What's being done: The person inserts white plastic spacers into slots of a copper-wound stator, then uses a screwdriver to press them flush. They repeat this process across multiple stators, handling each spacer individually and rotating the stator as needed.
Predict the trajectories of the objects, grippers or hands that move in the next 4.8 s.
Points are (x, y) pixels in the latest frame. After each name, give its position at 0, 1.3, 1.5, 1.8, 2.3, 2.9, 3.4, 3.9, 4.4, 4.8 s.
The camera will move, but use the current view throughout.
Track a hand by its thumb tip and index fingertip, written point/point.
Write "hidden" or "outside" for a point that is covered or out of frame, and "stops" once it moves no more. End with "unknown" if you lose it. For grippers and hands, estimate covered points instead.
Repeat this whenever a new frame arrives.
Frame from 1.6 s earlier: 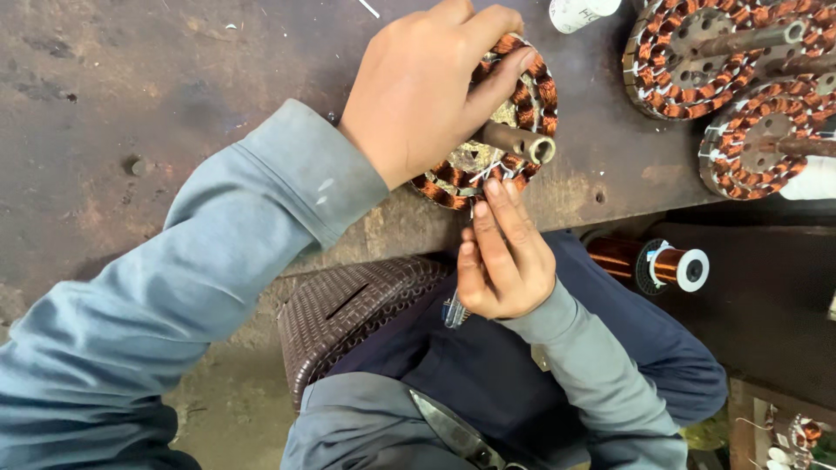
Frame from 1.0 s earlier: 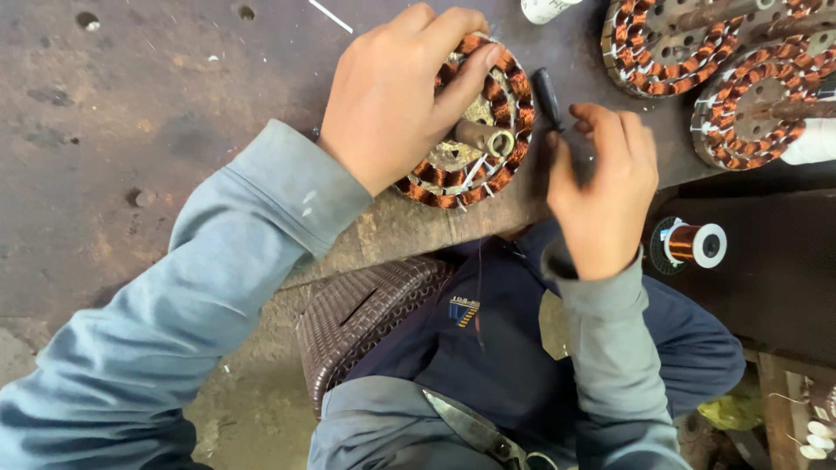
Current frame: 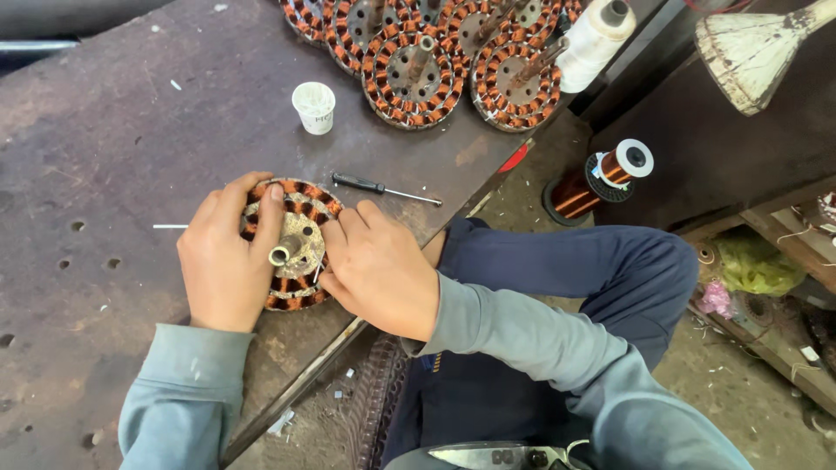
copper-wound stator with shaft: (290, 244) (277, 255) stops
small white plastic spacer: hidden (449, 278) (470, 356) (479, 335) (462, 316) (456, 299) (455, 282) hidden hidden hidden
left hand: (275, 192)/(265, 177) (291, 373)/(288, 397) (462, 391)/(470, 363) (478, 356)/(475, 344) (461, 327)/(455, 315) (452, 306)/(453, 300) (456, 298)/(450, 294) (452, 288)/(441, 277) (466, 289)/(450, 276) (456, 280)/(448, 268)
right hand: (328, 276)/(335, 243) (467, 270)/(459, 250) (485, 357)/(475, 343) (498, 342)/(488, 332) (472, 324)/(468, 317) (468, 293)/(461, 288) (468, 273)/(462, 272) (450, 247)/(443, 241) (447, 263)/(440, 253) (442, 258)/(444, 256)

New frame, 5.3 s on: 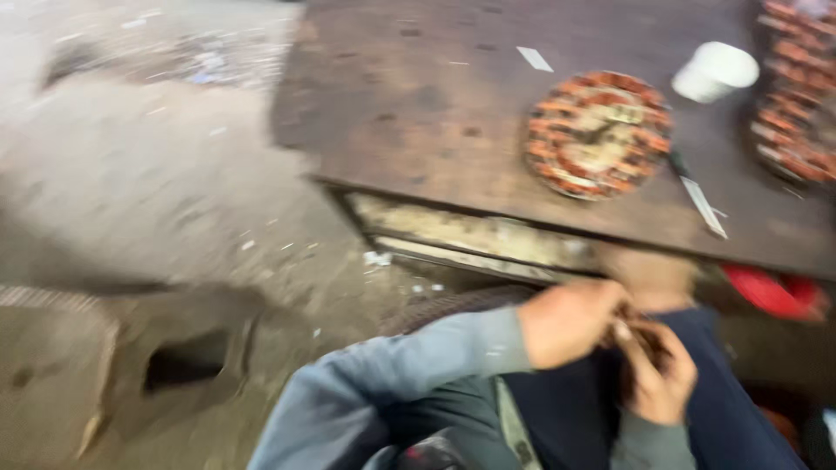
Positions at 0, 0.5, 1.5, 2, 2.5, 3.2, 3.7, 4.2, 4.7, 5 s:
left hand: (621, 332)/(624, 313) (585, 182)/(588, 147) (585, 150)/(576, 135) (583, 148)/(572, 136) (581, 149)/(574, 141) (620, 162)/(614, 126) (626, 172)/(631, 140) (618, 176)/(637, 148) (622, 175)/(629, 156) (607, 162)/(611, 150)
right hand: (623, 338)/(629, 328) (690, 296)/(709, 291) (658, 155)/(640, 134) (641, 166)/(639, 144) (623, 176)/(629, 153) (632, 182)/(638, 143) (635, 186)/(640, 146) (634, 182)/(642, 149) (636, 185)/(647, 151) (635, 186)/(652, 168)

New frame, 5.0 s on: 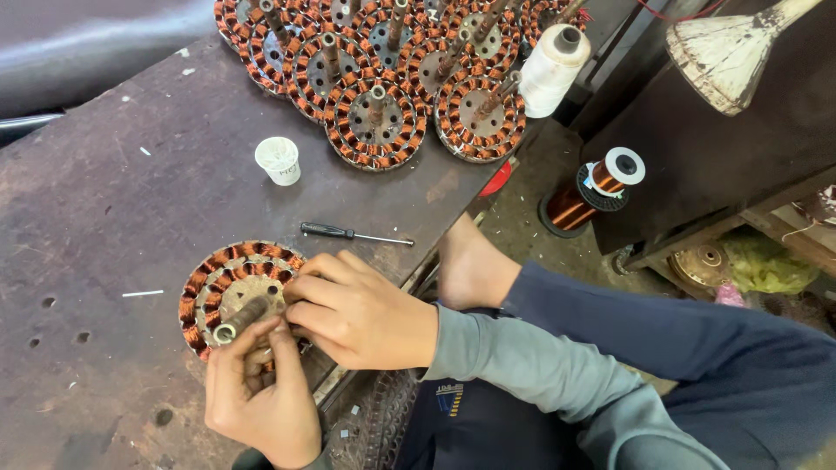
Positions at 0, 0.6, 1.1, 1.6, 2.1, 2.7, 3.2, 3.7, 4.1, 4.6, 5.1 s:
small white plastic spacer: hidden hidden (287, 318) hidden hidden (298, 322) (308, 320) hidden hidden hidden hidden
left hand: (277, 324)/(266, 318) (282, 330)/(268, 323) (283, 331)/(265, 331) (296, 344)/(264, 341) (293, 341)/(264, 333) (288, 337)/(267, 317) (301, 338)/(281, 325) (291, 336)/(270, 328) (286, 344)/(263, 327) (278, 348)/(256, 337) (283, 348)/(257, 327)
right hand: (308, 335)/(297, 318) (300, 340)/(296, 320) (304, 329)/(300, 313) (314, 345)/(315, 317) (315, 328)/(308, 311) (319, 338)/(300, 315) (313, 324)/(299, 310) (310, 328)/(296, 312) (302, 327)/(284, 311) (295, 329)/(272, 315) (301, 325)/(289, 313)

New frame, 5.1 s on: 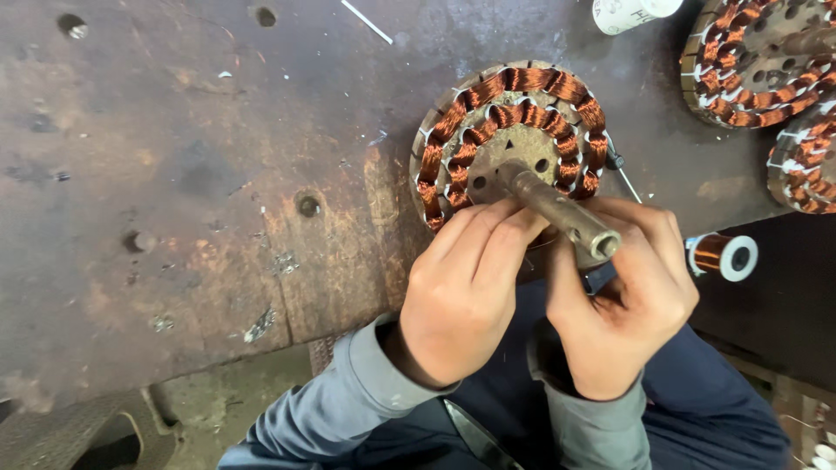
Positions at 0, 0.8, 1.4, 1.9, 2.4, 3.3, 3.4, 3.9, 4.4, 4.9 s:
copper-wound stator with shaft: (509, 162) (509, 162) (509, 162) (509, 162) (516, 164) (520, 177) (522, 175) (525, 162) (519, 165) (508, 174)
small white plastic spacer: hidden (583, 225) (594, 239) (602, 242) (562, 268) hidden hidden hidden (550, 272) (542, 271)
left hand: (523, 243)/(536, 200) (541, 260)/(580, 239) (556, 263)/(585, 249) (555, 265)/(595, 253) (573, 271)/(596, 247) (576, 274)/(587, 260) (582, 276)/(596, 264) (586, 269)/(591, 260) (562, 271)/(588, 257) (561, 257)/(569, 246)
right hand: (560, 234)/(575, 214) (583, 223)/(605, 238) (589, 234)/(627, 220) (601, 247)/(643, 222) (575, 219)/(639, 164) (571, 250)/(653, 133) (565, 246)/(632, 121) (544, 232)/(626, 112) (577, 242)/(604, 130) (571, 254)/(619, 152)

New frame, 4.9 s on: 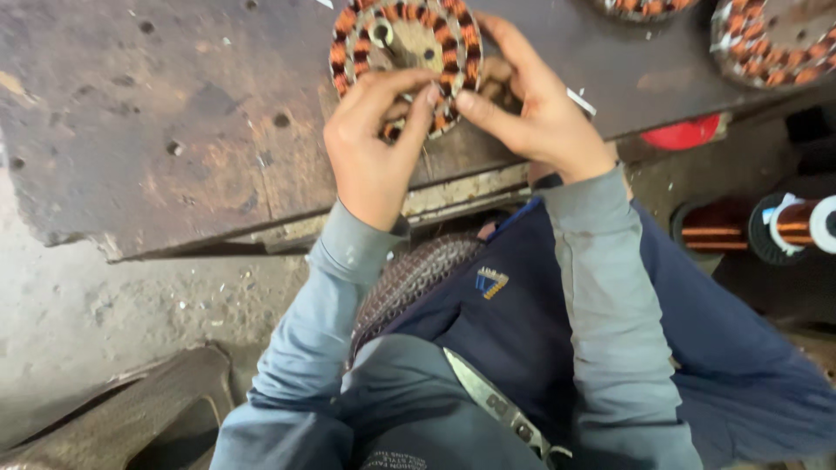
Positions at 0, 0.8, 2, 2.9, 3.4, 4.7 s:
small white plastic spacer: (416, 99) (410, 103) hidden (404, 86) (400, 82) (427, 113)
left hand: (431, 88)/(428, 72) (434, 97)/(430, 81) (383, 100)/(387, 78) (382, 88)/(376, 75) (379, 89)/(374, 68) (388, 109)/(389, 108)
right hand: (462, 106)/(474, 15) (458, 115)/(483, 25) (551, 191)/(585, 153) (607, 89)/(627, 84) (581, 150)/(594, 143) (574, 154)/(583, 118)

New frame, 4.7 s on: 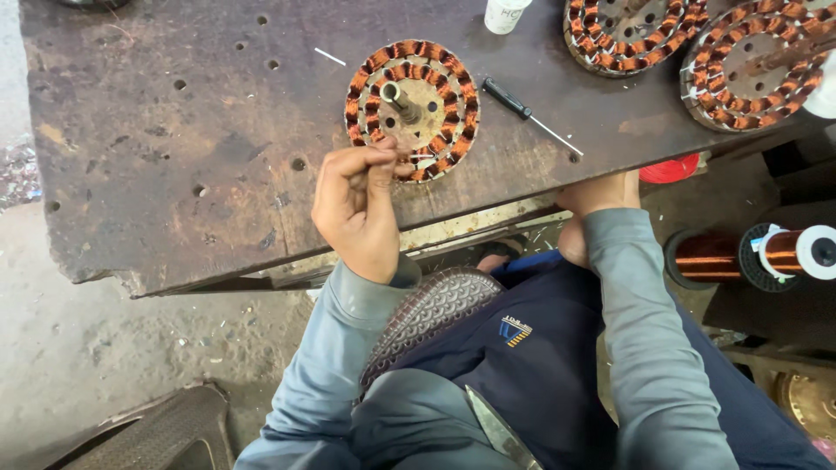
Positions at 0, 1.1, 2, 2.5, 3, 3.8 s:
black-handled screwdriver: (529, 116) (500, 116) (451, 152) (445, 143) (446, 148) (396, 200)
small white plastic spacer: (421, 157) (410, 140) stops
left hand: (386, 155)/(387, 154) (431, 70)/(425, 41) unknown
right hand: (563, 185)/(570, 152) (510, 126)/(527, 112) (475, 135)/(496, 118) (451, 140)/(482, 142) (451, 152)/(481, 155) (386, 197)/(409, 184)

